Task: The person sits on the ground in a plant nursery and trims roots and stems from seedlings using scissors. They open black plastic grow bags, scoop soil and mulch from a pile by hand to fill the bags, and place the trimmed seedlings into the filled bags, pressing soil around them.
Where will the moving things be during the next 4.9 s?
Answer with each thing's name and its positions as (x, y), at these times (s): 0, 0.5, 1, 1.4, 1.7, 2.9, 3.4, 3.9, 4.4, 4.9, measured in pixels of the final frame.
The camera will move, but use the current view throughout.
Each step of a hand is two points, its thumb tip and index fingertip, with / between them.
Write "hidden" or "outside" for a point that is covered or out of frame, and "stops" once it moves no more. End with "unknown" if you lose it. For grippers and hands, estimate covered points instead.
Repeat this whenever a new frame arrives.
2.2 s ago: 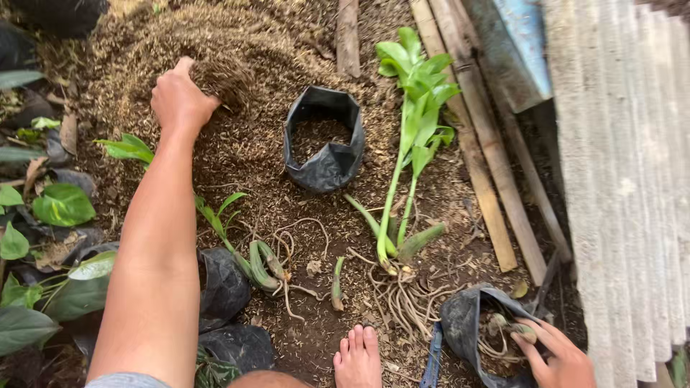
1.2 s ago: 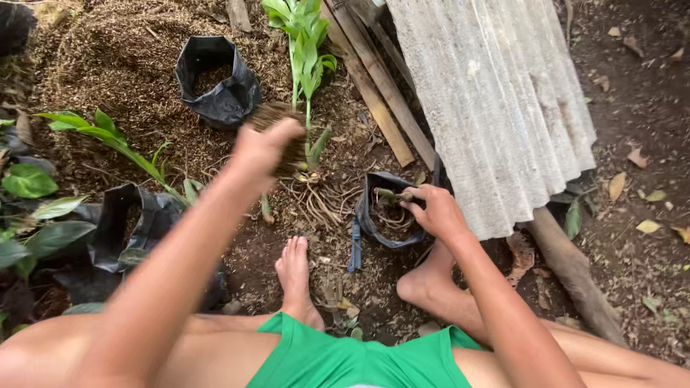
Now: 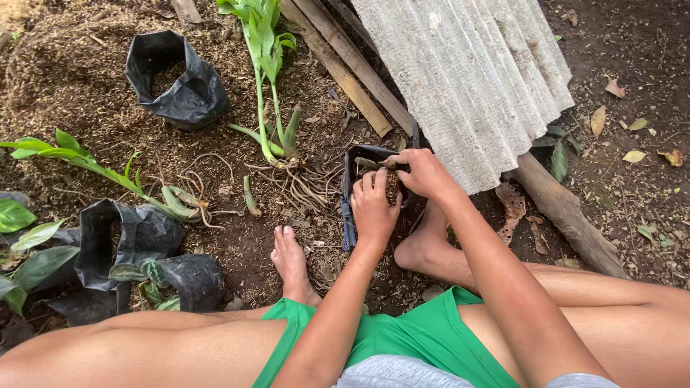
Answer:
trimmed seedling stump with roots: (377, 164) (376, 164) (376, 164) (375, 165) (379, 162) (393, 165) (394, 165) (392, 165) (393, 164) (398, 167)
left hand: (398, 196)/(382, 170) (395, 199)/(384, 174) (394, 212)/(383, 191) (382, 208)/(380, 200) (381, 203)/(374, 189) (371, 161)/(372, 157) (373, 162)/(374, 158) (375, 157)/(376, 153) (375, 157)/(377, 155) (377, 166)/(379, 164)
right hand: (401, 172)/(387, 159) (397, 172)/(386, 159) (394, 174)/(386, 158) (393, 175)/(386, 157) (393, 176)/(384, 160) (425, 188)/(424, 179) (393, 203)/(392, 200) (386, 202)/(390, 192) (396, 196)/(404, 179) (394, 201)/(411, 178)

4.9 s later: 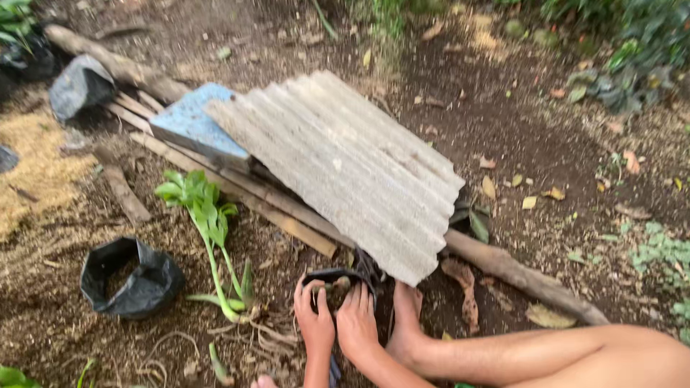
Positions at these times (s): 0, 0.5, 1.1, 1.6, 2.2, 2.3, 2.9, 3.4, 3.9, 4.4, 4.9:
black plastic grow bag: (339, 296) (339, 296) (339, 296) (339, 296) (345, 302) (346, 300) (348, 297) (348, 297) (353, 286) (349, 269) (349, 269)
left hand: (320, 289)/(323, 286) (324, 295)/(323, 290) (328, 294)/(326, 286) (329, 294)/(327, 285) (329, 320)/(321, 333) (324, 320)/(324, 334) (359, 331)/(329, 306) (360, 335)/(331, 306) (86, 362)/(94, 335) (40, 330)/outside outside
right hand: (347, 315)/(354, 288) (347, 325)/(355, 305) (351, 340)/(339, 301) (344, 347)/(334, 309) (370, 303)/(385, 306) (373, 301)/(385, 306) (366, 321)/(355, 293) (370, 294)/(361, 286) (358, 273)/(350, 266) (156, 331)/(149, 322) (27, 288)/(21, 268)

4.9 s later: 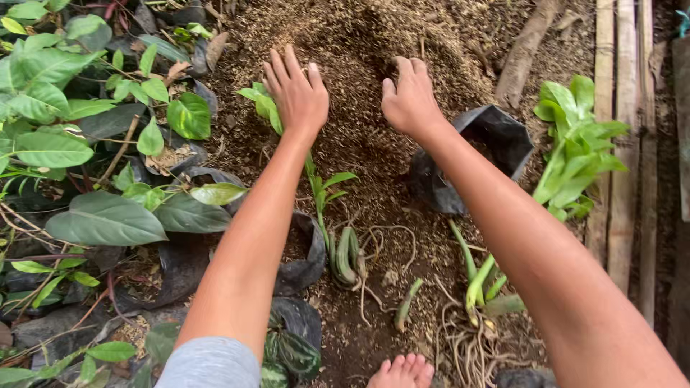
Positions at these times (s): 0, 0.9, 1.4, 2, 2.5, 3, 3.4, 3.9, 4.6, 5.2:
black plastic grow bag: (528, 379) (528, 379) (528, 379) (528, 379) (528, 379) (528, 379) (528, 379) (528, 379) outside outside
large handful of soil and mulch: hidden (395, 98) (386, 94) (374, 90) (415, 149) (409, 183) (424, 195) (558, 260) outside outside
left hand: (313, 53)/(284, 31) (387, 97)/(386, 87) (380, 82)/(398, 71) (271, 58)/(293, 39) (381, 102)/(388, 93) (424, 118)/(421, 106) (216, 69)/(211, 58) (159, 87)/(150, 55) outside outside
right hand: (379, 75)/(394, 45) (405, 91)/(390, 83) (392, 84)/(372, 85) (392, 59)/(389, 65) (426, 120)/(406, 116) (421, 152)/(400, 149) (431, 166)/(417, 160) (596, 236)/(534, 212) outside outside

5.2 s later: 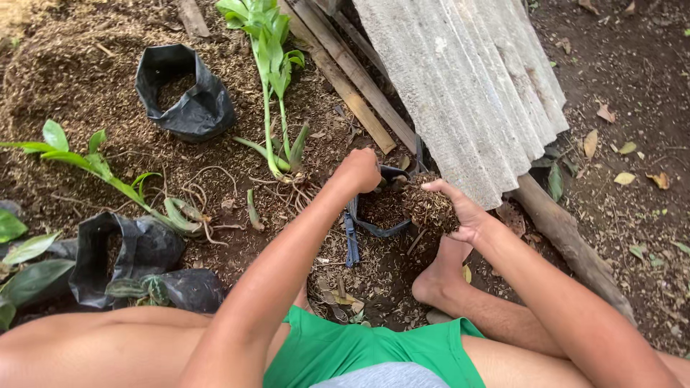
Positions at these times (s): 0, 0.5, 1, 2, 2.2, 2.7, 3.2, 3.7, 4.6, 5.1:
trimmed seedling stump with roots: (385, 190) (385, 190) (385, 190) (385, 190) (385, 190) (385, 190) (385, 190) (385, 190) (385, 190) (401, 194)
large handful of soil and mulch: (429, 205) (426, 179) (402, 166) (401, 166) (397, 167) (383, 167) hidden hidden hidden hidden
left hand: (374, 172)/(370, 168) (381, 183)/(387, 180) (389, 192)/(383, 184) (361, 175)/(373, 163) (362, 172)/(375, 155) (361, 176)/(372, 156) (357, 176)/(372, 158) (358, 176)/(369, 161) (354, 183)/(370, 169) (376, 208)/(379, 174)
right hand: (426, 185)/(419, 189) (423, 163)/(415, 169) (396, 156)/(395, 155) (390, 166)/(383, 158) (385, 173)/(378, 161) (374, 187)/(386, 176) (369, 187)/(389, 176) (382, 172)/(380, 162) (404, 179)/(386, 175) (421, 196)/(409, 184)

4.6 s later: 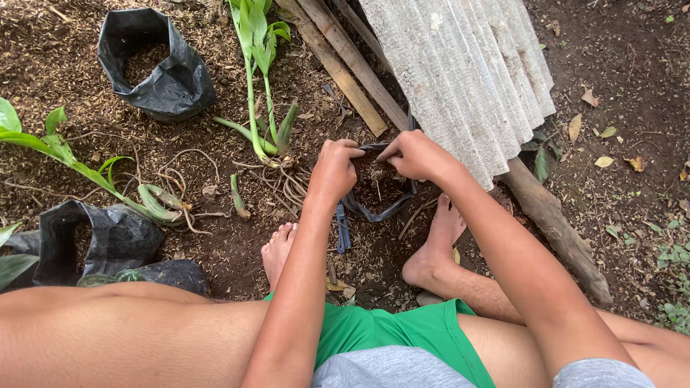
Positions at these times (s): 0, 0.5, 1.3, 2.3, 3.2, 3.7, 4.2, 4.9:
trimmed seedling stump with roots: (376, 176) (392, 177) (393, 167) (379, 161) (376, 169) hidden hidden (390, 166)
left hand: (346, 166)/(362, 152) (369, 192)/(372, 157) (371, 187)/(369, 156) (374, 185)/(366, 154) (372, 188)/(364, 160) (359, 176)/(355, 154) (346, 171)/(335, 154) (364, 184)/(372, 154)
right hand: (396, 163)/(378, 158) (414, 179)/(400, 167) (391, 169)/(393, 161) (383, 184)/(373, 163) (384, 174)/(381, 164) (403, 175)/(410, 162) (414, 182)/(420, 192) (413, 190)/(406, 176)

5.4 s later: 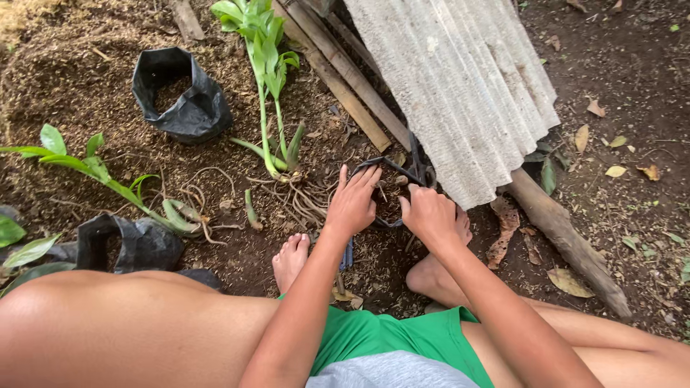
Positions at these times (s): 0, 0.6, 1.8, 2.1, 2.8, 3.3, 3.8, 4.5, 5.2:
left hand: (368, 201)/(376, 166) (363, 209)/(371, 168) (383, 211)/(384, 168) (383, 210)/(384, 169) (379, 202)/(378, 172) (356, 185)/(345, 169) (351, 196)/(346, 186) (357, 189)/(362, 171) (362, 166)/(352, 155)
right hand: (402, 203)/(409, 194) (412, 193)/(410, 188) (417, 196)/(407, 177) (409, 194)/(407, 176) (407, 207)/(410, 186) (409, 203)/(420, 218) (420, 196)/(426, 208) (407, 205)/(403, 191) (416, 192)/(423, 209)

